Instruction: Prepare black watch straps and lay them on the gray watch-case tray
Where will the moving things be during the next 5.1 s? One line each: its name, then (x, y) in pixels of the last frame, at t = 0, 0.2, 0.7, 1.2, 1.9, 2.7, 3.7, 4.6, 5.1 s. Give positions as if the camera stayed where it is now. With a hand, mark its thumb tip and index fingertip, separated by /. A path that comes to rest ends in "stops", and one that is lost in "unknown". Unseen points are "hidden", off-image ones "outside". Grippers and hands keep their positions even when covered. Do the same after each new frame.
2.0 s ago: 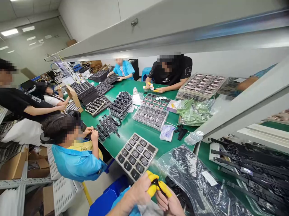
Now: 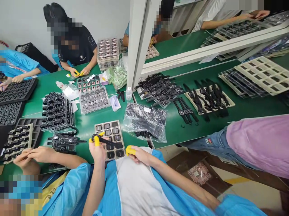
black watch strap: (107, 142) (124, 149) (124, 151) (127, 150) (115, 127) (114, 125) stops
black watch strap: hidden hidden hidden hidden hidden (142, 135) (129, 155) (127, 152) (113, 149)
left hand: (99, 137)/(98, 137) (118, 145)/(122, 139) (121, 149)/(126, 140) (122, 151)/(126, 143) (109, 126)/(111, 126) (108, 130)/(109, 129) (120, 151)/(125, 144) (121, 151)/(122, 144) (98, 140)/(97, 140)
right hand: (125, 151)/(128, 153) (124, 147)/(126, 150) (125, 147)/(128, 149) (125, 148)/(128, 151) (145, 131)/(146, 126) (139, 137)/(141, 139) (124, 151)/(128, 155) (124, 149)/(127, 154) (123, 156)/(127, 157)

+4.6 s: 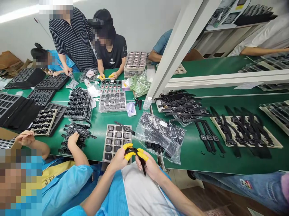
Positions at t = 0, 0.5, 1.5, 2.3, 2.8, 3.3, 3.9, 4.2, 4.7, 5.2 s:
black watch strap: (138, 156) (125, 148) (137, 156) (137, 157) (136, 150) (126, 136) (119, 126) stops
black watch strap: hidden hidden hidden hidden hidden hidden (156, 146) (150, 146) (143, 157) (140, 161)
left hand: (132, 153)/(134, 147) (114, 136)/(112, 135) (131, 155)/(140, 148) (134, 158)/(138, 153) (129, 153)/(134, 146) unknown
right hand: (138, 151)/(138, 159) (135, 158)/(137, 161) (138, 154)/(139, 158) (137, 155)/(140, 158) (134, 154)/(136, 155) (156, 140)/(158, 137) (158, 144)/(158, 140) (149, 148)/(149, 148) (139, 148)/(138, 152) (136, 153)/(138, 157)

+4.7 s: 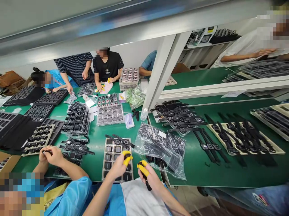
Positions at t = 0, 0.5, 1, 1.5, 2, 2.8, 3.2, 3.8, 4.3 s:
black watch strap: (145, 176) (141, 179) (144, 172) (145, 171) (146, 174) (137, 163) (141, 170) (139, 167) (139, 165)
left hand: (127, 158)/(129, 154) (132, 172)/(139, 166) (133, 171)/(141, 164) (132, 171)/(140, 164) (135, 173)/(140, 167) (128, 157)/(128, 152) (133, 169)/(143, 163) (134, 172)/(140, 164) (132, 174)/(136, 169)
right hand: (139, 166)/(139, 170) (137, 172)/(139, 177) (138, 170)/(139, 175) (140, 167)/(140, 173) (140, 168)/(142, 175) (140, 169)/(142, 172) (138, 171)/(140, 176) (138, 169)/(141, 172) (137, 170)/(139, 172)

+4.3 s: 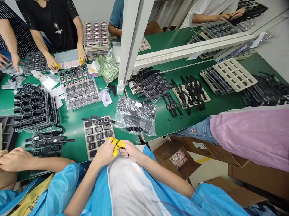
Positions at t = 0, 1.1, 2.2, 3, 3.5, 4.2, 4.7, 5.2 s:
black watch strap: (117, 146) (87, 124) stops
black watch strap: hidden hidden (128, 136) (127, 153) (125, 152) (126, 154) (127, 151) (127, 151)
left hand: (114, 148)/(118, 143) (81, 126)/(83, 125) (110, 135)/(109, 133) (114, 146)/(119, 139) (116, 149)/(122, 141) (115, 148)/(122, 139) (115, 148)/(123, 140) (117, 149)/(121, 144)
right hand: (117, 146)/(120, 146) (136, 120)/(138, 117) (122, 144)/(120, 143) (121, 145)/(125, 149) (120, 147)/(122, 151) (120, 150)/(122, 152) (122, 147)/(124, 147) (120, 147)/(122, 146)

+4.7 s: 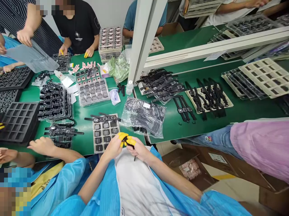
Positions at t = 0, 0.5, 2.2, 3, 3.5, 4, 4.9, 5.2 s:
black watch strap: (130, 146) (132, 147) (108, 133) (119, 142) (117, 141) (119, 139) (115, 134) (111, 126)
left hand: (120, 142)/(127, 135) (121, 144)/(125, 139) (106, 128)/(106, 126) (117, 140)/(124, 132) (116, 138)/(121, 132) (117, 140)/(123, 132) (112, 137)/(115, 131) (104, 126)/(107, 126)
right hand: (126, 140)/(127, 142) (124, 141)/(126, 141) (121, 142)/(126, 142) (122, 139)/(124, 139) (124, 135)/(128, 137) (122, 137)/(125, 139) (119, 137)/(121, 138) (120, 128)/(121, 131)

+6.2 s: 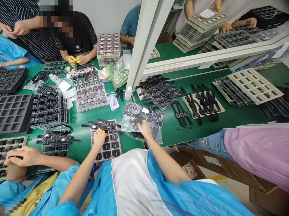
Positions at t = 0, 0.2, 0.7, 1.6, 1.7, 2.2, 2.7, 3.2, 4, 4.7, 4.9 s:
black watch strap: hidden hidden (131, 151) (128, 154) (128, 154) (127, 153) (126, 150) (120, 151) (120, 151) (114, 146) (109, 139)
left hand: (105, 134)/(104, 134) (104, 135)/(104, 134) (118, 145)/(118, 141) (119, 150)/(125, 142) (120, 150)/(125, 142) (120, 152)/(124, 144) (119, 147)/(118, 142) (116, 147)/(119, 139) (117, 151)/(122, 141) (107, 148)/(110, 143) (99, 140)/(100, 140)
right hand: (139, 124)/(142, 123) (137, 126)/(139, 124) (129, 145)/(127, 147) (126, 150)/(129, 153) (126, 150)/(129, 153) (124, 150)/(127, 153) (123, 147)/(125, 150) (122, 150)/(123, 151) (122, 148)/(125, 150) (118, 149)/(119, 149) (118, 141)/(119, 143)

